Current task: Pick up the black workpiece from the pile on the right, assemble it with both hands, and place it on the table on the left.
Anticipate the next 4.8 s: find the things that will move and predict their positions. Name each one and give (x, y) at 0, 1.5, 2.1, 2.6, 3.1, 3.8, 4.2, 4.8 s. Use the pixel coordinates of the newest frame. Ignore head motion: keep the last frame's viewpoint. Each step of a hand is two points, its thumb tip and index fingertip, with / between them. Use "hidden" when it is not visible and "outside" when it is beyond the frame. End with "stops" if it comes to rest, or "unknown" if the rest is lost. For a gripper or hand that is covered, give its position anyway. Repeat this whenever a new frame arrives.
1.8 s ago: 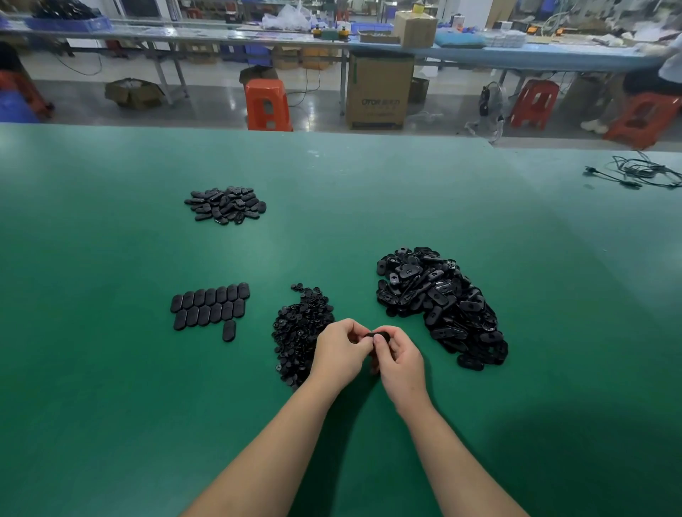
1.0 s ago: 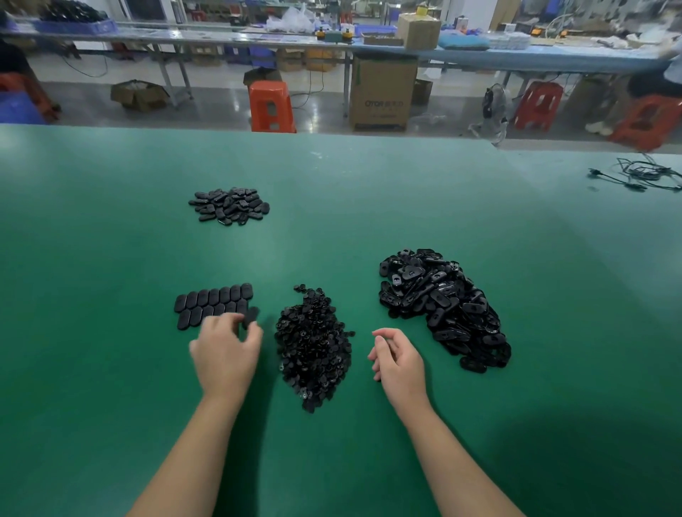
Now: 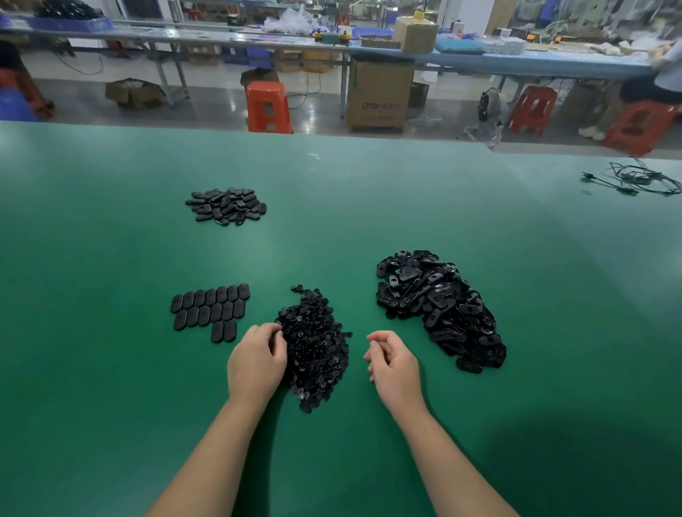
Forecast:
black oval plastic shell: hidden (377, 315) (365, 338) stops
left hand: (277, 334)/(279, 329) (275, 339)/(278, 335) (270, 334)/(266, 318) (268, 334)/(270, 329) (270, 332)/(276, 330) (267, 329)/(271, 327) (344, 334)/(347, 332) (359, 334)/(360, 336)
right hand: (374, 345)/(366, 343) (366, 325)/(367, 327) (360, 345)/(356, 348) (367, 337)/(364, 343) (365, 341)/(367, 325) (368, 336)/(369, 322) (374, 336)/(368, 337) (371, 338)/(364, 335)

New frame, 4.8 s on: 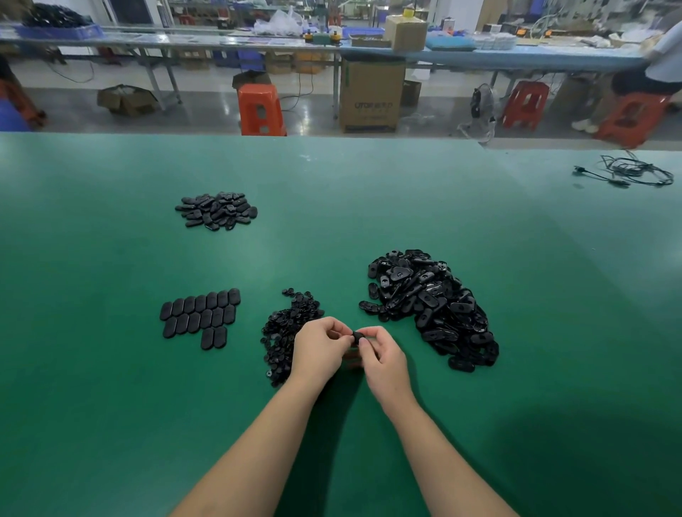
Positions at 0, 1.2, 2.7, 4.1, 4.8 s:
black oval plastic shell: (357, 338) (361, 337) (193, 343) stops
left hand: (349, 337)/(350, 338) (355, 340)/(350, 343) (197, 348)/(184, 354) (266, 335)/(268, 331) (263, 332)/(266, 333)
right hand: (361, 341)/(354, 337) (360, 339)/(355, 335) (363, 339)/(355, 338) (372, 303)/(378, 297) (373, 307)/(378, 300)

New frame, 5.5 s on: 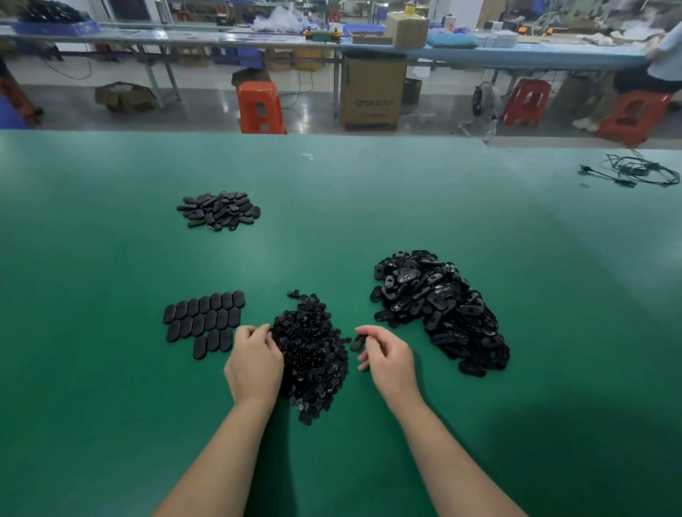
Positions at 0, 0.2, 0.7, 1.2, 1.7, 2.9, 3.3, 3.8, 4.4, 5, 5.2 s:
black oval plastic shell: (359, 342) (363, 339) (367, 331) (359, 335) (364, 334) (363, 334) (361, 336) (363, 337) (359, 337) (365, 338) (366, 338)
left hand: (265, 336)/(267, 330) (262, 337)/(266, 332) (268, 337)/(269, 334) (267, 330)/(269, 339) (292, 324)/(299, 327) (331, 333)/(333, 331) (339, 335)/(339, 339) (354, 335)/(357, 339) (355, 337)/(346, 330) (355, 342)/(355, 339) (356, 343)/(355, 340)

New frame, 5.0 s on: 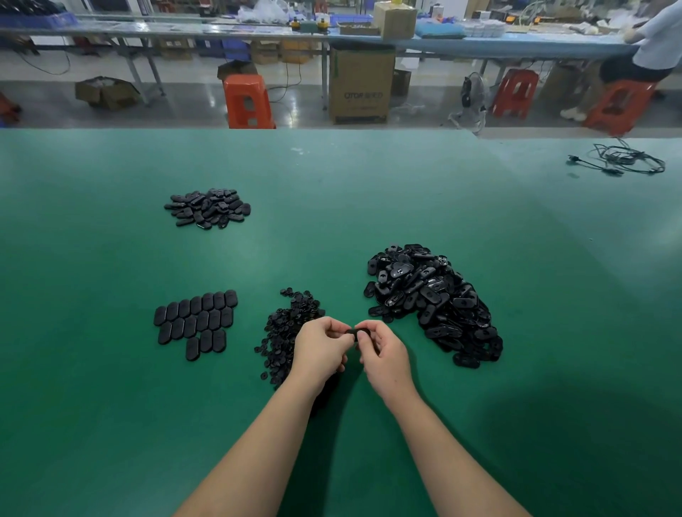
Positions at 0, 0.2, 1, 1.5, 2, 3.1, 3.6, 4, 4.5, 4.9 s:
black oval plastic shell: (359, 334) (360, 334) (363, 331) (357, 329) (158, 358) (181, 350) stops
black oval plastic shell: (378, 310) (378, 310) (378, 310) (378, 310) (378, 310) (378, 310) (375, 312) (373, 305) (367, 321) (359, 332)
left hand: (349, 338)/(349, 335) (351, 338)/(350, 336) (353, 332)/(354, 331) (351, 332)/(350, 323) (162, 363)/(148, 372) (247, 346)/(252, 338) (253, 347)/(256, 345) (254, 344)/(258, 342) stops
right hand: (360, 335)/(355, 333) (360, 335)/(354, 332) (363, 331)/(359, 333) (368, 326)/(360, 323) (365, 330)/(355, 331) (368, 335)/(356, 333) (381, 312)/(379, 295) (374, 303)/(374, 305) (366, 330)/(368, 302) (362, 331)/(369, 330)

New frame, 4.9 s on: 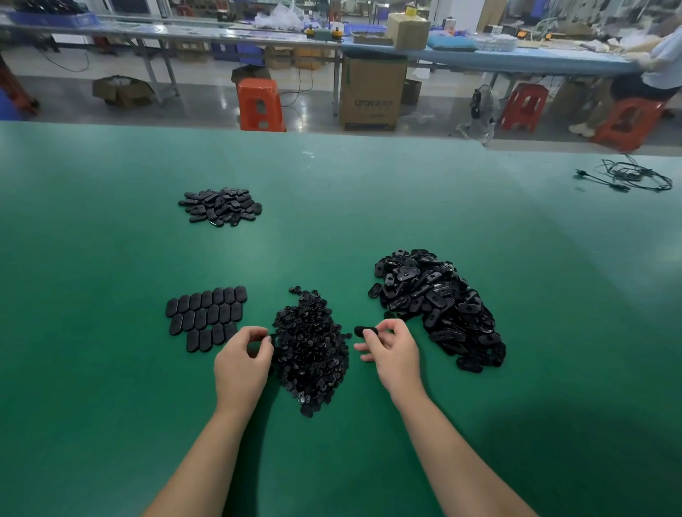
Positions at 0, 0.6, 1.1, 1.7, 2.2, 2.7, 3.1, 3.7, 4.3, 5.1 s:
black oval plastic shell: (365, 332) (373, 328) (364, 329) (360, 331) (365, 334) (362, 332) (369, 334) (368, 336) (368, 336) (171, 342)
left hand: (266, 341)/(270, 335) (265, 339)/(271, 335) (265, 339)/(270, 333) (315, 332)/(318, 330) (353, 334)/(358, 333) (360, 331)/(358, 324) (362, 336)/(364, 335) (362, 337)/(359, 339) (363, 336)/(364, 328) (171, 349)/(161, 354)
right hand: (368, 331)/(375, 330) (375, 332)/(378, 333) (360, 335)/(360, 330) (368, 336)/(359, 330) (368, 339)/(359, 331) (370, 338)/(359, 331) (370, 336)/(362, 335) stops

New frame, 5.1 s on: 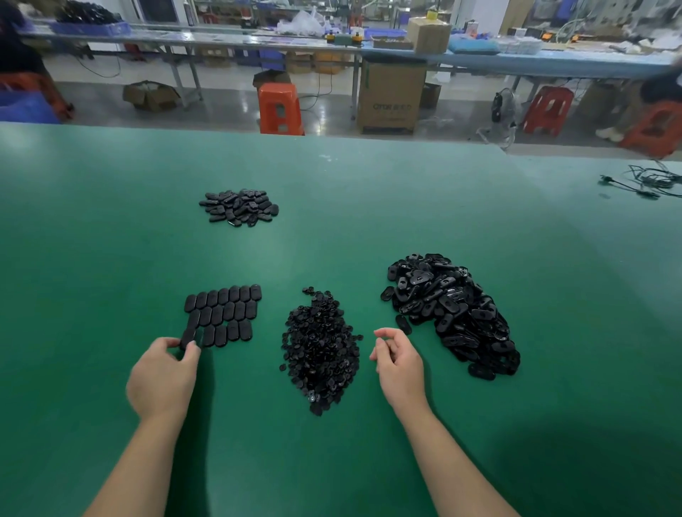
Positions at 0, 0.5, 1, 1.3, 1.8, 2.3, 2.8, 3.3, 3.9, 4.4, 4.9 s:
black oval plastic shell: (403, 323) (403, 323) (403, 323) (403, 323) (403, 322) (390, 330) stops
black oval plastic shell: hidden hidden hidden hidden hidden hidden (405, 326) (406, 321) (384, 325) (381, 335) (380, 335)
left hand: (189, 344)/(179, 348) (206, 337)/(206, 349) (286, 326)/(283, 314) (288, 326)/(285, 320) (287, 327)/(289, 325) (286, 327)/(289, 326) (285, 332)/(287, 323) (287, 330)/(289, 326) (280, 330)/(283, 324) (279, 325)/(282, 315) (315, 315)/(320, 310)
right hand: (380, 342)/(373, 338) (380, 342)/(374, 337) (377, 343)/(370, 340) (379, 337)/(375, 330) (409, 322)/(416, 308) (391, 328)/(395, 322) (402, 331)/(408, 307) (396, 326)/(409, 314) (391, 323)/(386, 314) (387, 339)/(382, 326) (377, 341)/(376, 349)

